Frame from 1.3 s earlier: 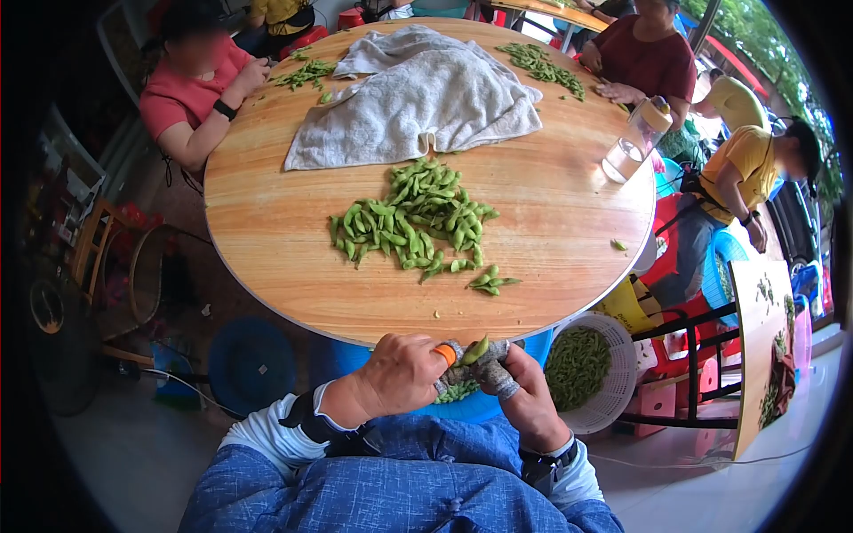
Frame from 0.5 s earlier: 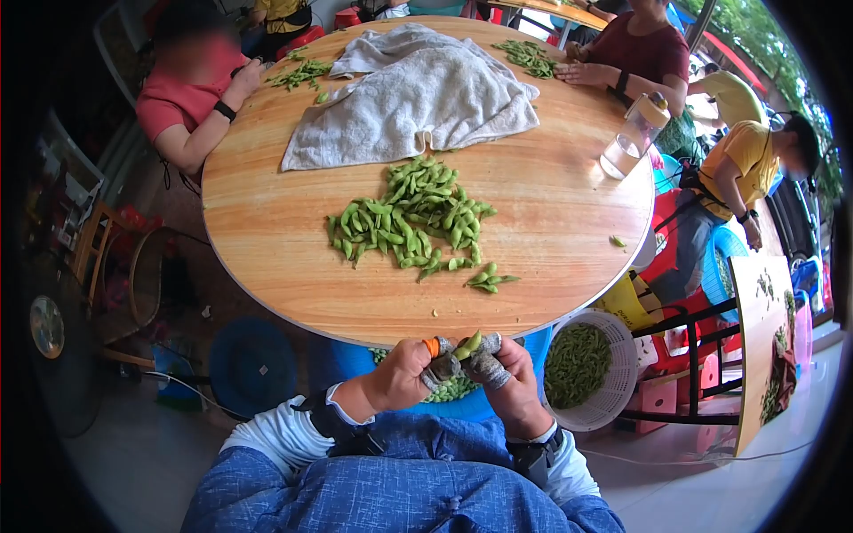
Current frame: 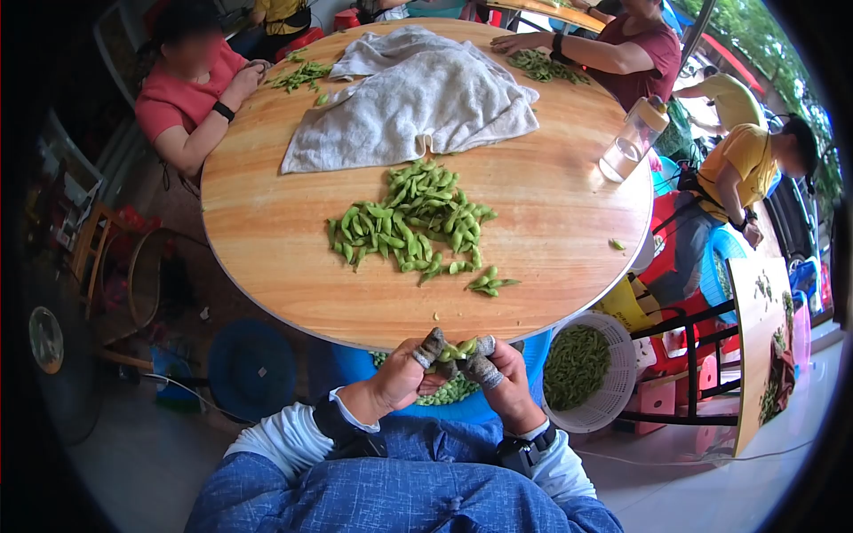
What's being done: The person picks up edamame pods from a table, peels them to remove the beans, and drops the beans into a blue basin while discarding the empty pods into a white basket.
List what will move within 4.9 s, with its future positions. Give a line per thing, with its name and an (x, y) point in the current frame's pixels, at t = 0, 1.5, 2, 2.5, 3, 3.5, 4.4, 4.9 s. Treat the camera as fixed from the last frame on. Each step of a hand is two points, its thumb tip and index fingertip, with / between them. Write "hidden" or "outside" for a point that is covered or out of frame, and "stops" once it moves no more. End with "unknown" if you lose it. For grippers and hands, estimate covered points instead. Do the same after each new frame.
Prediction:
green edamame pod: (458, 350) (449, 360) (481, 373) (570, 353) hidden hidden hidden hidden
green edamame pod: hidden hidden hidden (459, 268) (478, 328) (465, 350) (464, 355) (460, 363)
left hand: (438, 334)/(449, 361) (451, 370)/(449, 361) (438, 382)/(450, 373) (452, 264)/(450, 264) (471, 341)/(469, 338) (458, 351)/(460, 362) (464, 365)/(454, 377) (456, 370)/(447, 382)
right hand: (473, 364)/(464, 351) (468, 379)/(458, 365) (490, 382)/(483, 373) (566, 362)/(565, 350) (489, 342)/(473, 320) (479, 362)/(473, 341) (483, 371)/(468, 350) (479, 375)/(464, 359)

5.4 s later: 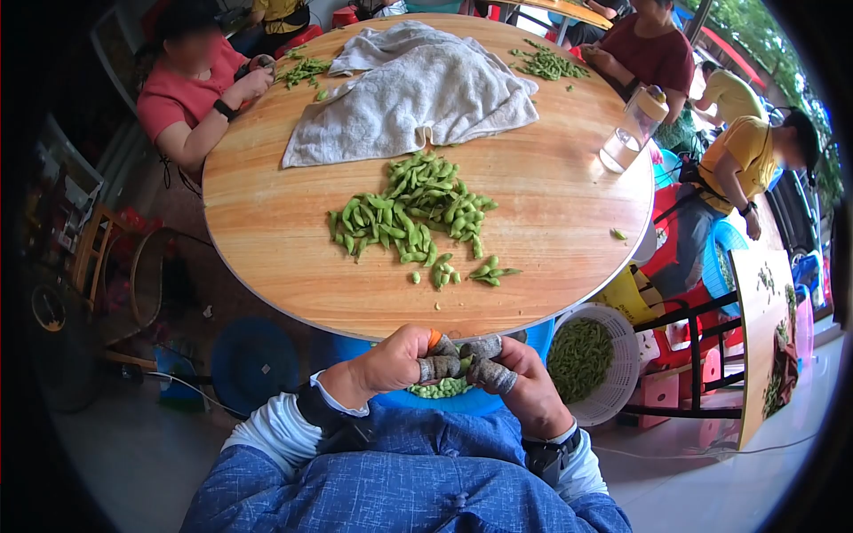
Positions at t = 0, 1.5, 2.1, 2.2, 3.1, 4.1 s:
green edamame pod: (465, 362) (471, 349) (467, 349) (466, 348) (469, 341) (470, 341)
left hand: (462, 364)/(456, 372) (462, 362)/(471, 350) (448, 366)/(452, 344) (447, 369)/(458, 340) stops
right hand: (479, 369)/(464, 351) (491, 352)/(480, 337) (479, 352)/(468, 343) (479, 353)/(468, 342) (480, 347)/(472, 346) (483, 349)/(471, 338)

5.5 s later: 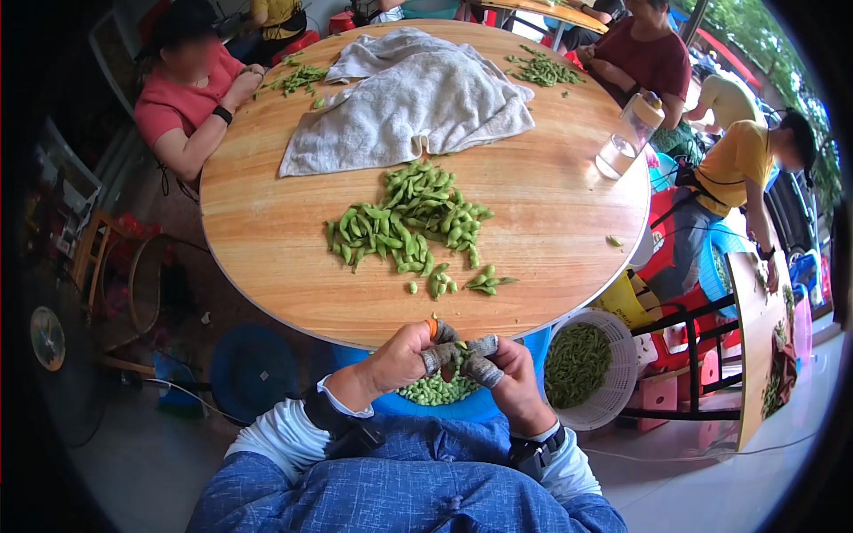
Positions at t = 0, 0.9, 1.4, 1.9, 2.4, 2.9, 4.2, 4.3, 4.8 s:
green edamame pod: (461, 348) (455, 349) (474, 346) (478, 338) (476, 328) (473, 346) stops
left hand: (459, 350)/(460, 352) (457, 357)/(464, 346) (464, 358)/(470, 342) (465, 345)/(475, 346) (457, 338)/(463, 350) (456, 342)/(455, 362) (465, 361)/(465, 373) (466, 361)/(469, 368) (456, 370)/(463, 355)
right hand: (471, 365)/(466, 355) (473, 362)/(467, 351) (496, 343)/(485, 337) (498, 341)/(489, 333) (498, 340)/(489, 330) (484, 364)/(474, 353) (475, 364)/(467, 355) stops

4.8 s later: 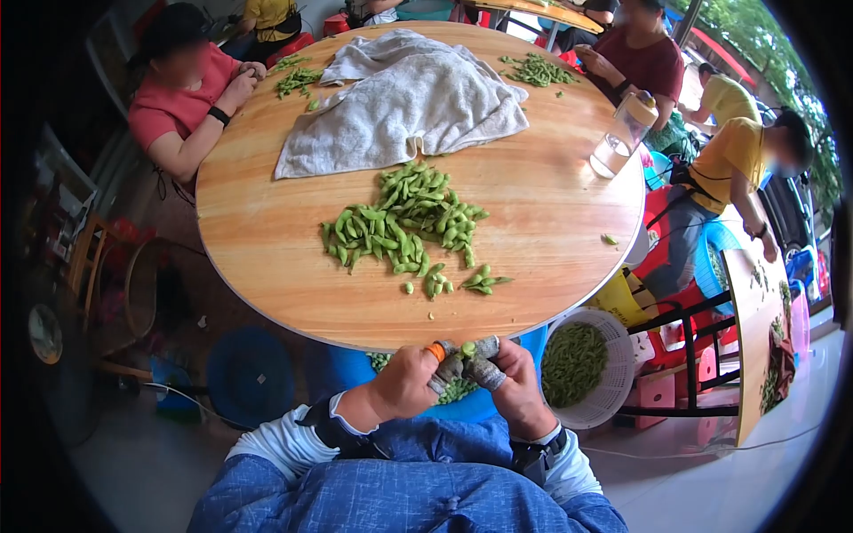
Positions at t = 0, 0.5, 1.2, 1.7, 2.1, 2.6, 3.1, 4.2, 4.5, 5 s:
green edamame pod: (468, 349) (450, 349) (583, 346) hidden hidden hidden hidden hidden hidden hidden
small cluster of edamame pieces: (436, 281) (436, 281) (436, 281) (432, 281) (432, 328) hidden hidden hidden hidden hidden
green edamame pod: hidden hidden hidden hidden (422, 278) (430, 285) (447, 316) hidden hidden hidden
green edamame pod: hidden hidden hidden hidden hidden hidden hidden (442, 279) (452, 337) (455, 353)
left hand: (453, 370)/(460, 354) (451, 363)/(457, 359) (406, 297)/(401, 292) (421, 379)/(412, 370) (417, 393)/(428, 385) (428, 285)/(426, 277) (445, 326)/(444, 296) (452, 285)/(453, 282) (455, 341)/(462, 333) (451, 334)/(459, 352)
right hand: (473, 364)/(464, 351) (463, 368)/(460, 359) (579, 350)/(579, 341) (450, 301)/(444, 284) (451, 349)/(436, 329) (479, 376)/(474, 360) (470, 342)/(465, 319) (509, 347)/(511, 321) (458, 349)/(454, 329) (480, 347)/(467, 320)

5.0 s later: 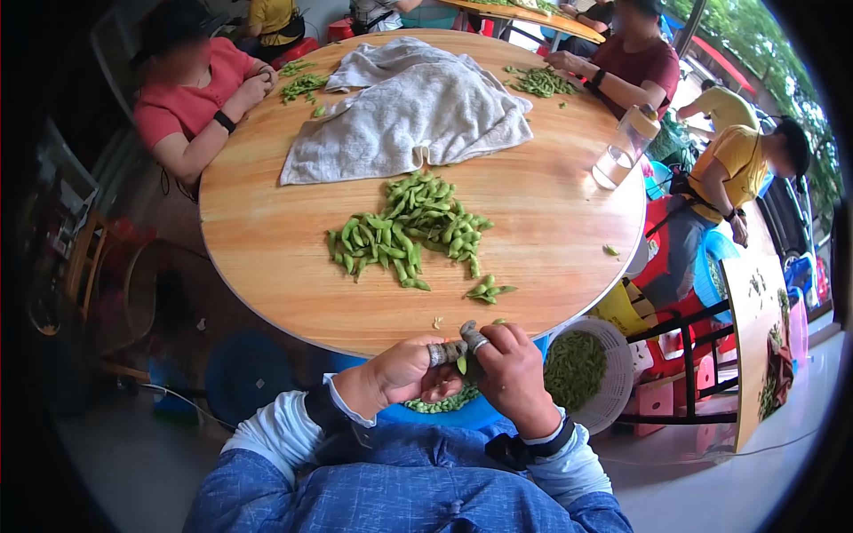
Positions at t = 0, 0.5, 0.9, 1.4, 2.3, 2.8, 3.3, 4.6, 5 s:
green edamame pod: (461, 361) (472, 365) (469, 358) (471, 365) (473, 365) (478, 362) (472, 368) (618, 363) hidden
left hand: (458, 343)/(465, 361) (471, 373)/(468, 380) (465, 378)/(467, 379) (433, 383)/(446, 366) (466, 374)/(470, 364) (472, 373)/(474, 371) (477, 377)/(480, 369) (470, 346)/(485, 335) (486, 338)/(490, 333)
right hand: (485, 355)/(473, 329) (483, 365)/(474, 349) (499, 361)/(493, 343) (486, 373)/(475, 366) (486, 370)/(475, 360) (483, 372)/(479, 362) (484, 372)/(479, 366) (612, 368)/(620, 354) (535, 372)/(533, 354)

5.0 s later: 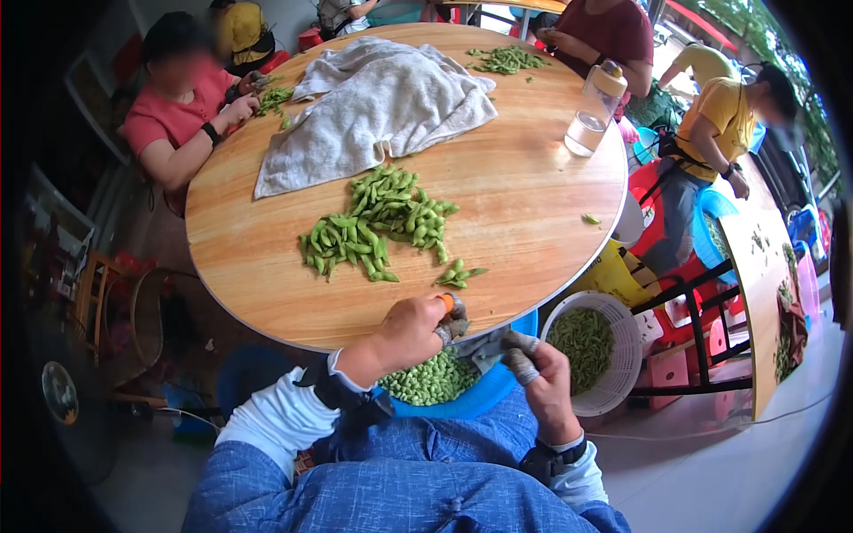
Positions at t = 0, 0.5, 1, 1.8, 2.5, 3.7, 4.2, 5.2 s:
green edamame pod: (456, 324) (452, 348) (450, 351) (448, 351) (451, 354) (452, 354) (448, 351) (443, 341)
left hand: (454, 324)/(458, 318) (444, 349)/(445, 335) (444, 354)/(443, 337) (438, 351)/(448, 370) (444, 369)/(438, 357) (421, 370)/(424, 357) (430, 371)/(441, 350) (418, 363)/(428, 339)
right hand: (509, 356)/(506, 337) (466, 355)/(456, 355) (459, 357)/(451, 351) (461, 359)/(451, 347) (461, 358)/(449, 342) (456, 361)/(446, 345) (449, 362)/(441, 352) (446, 356)/(438, 344)

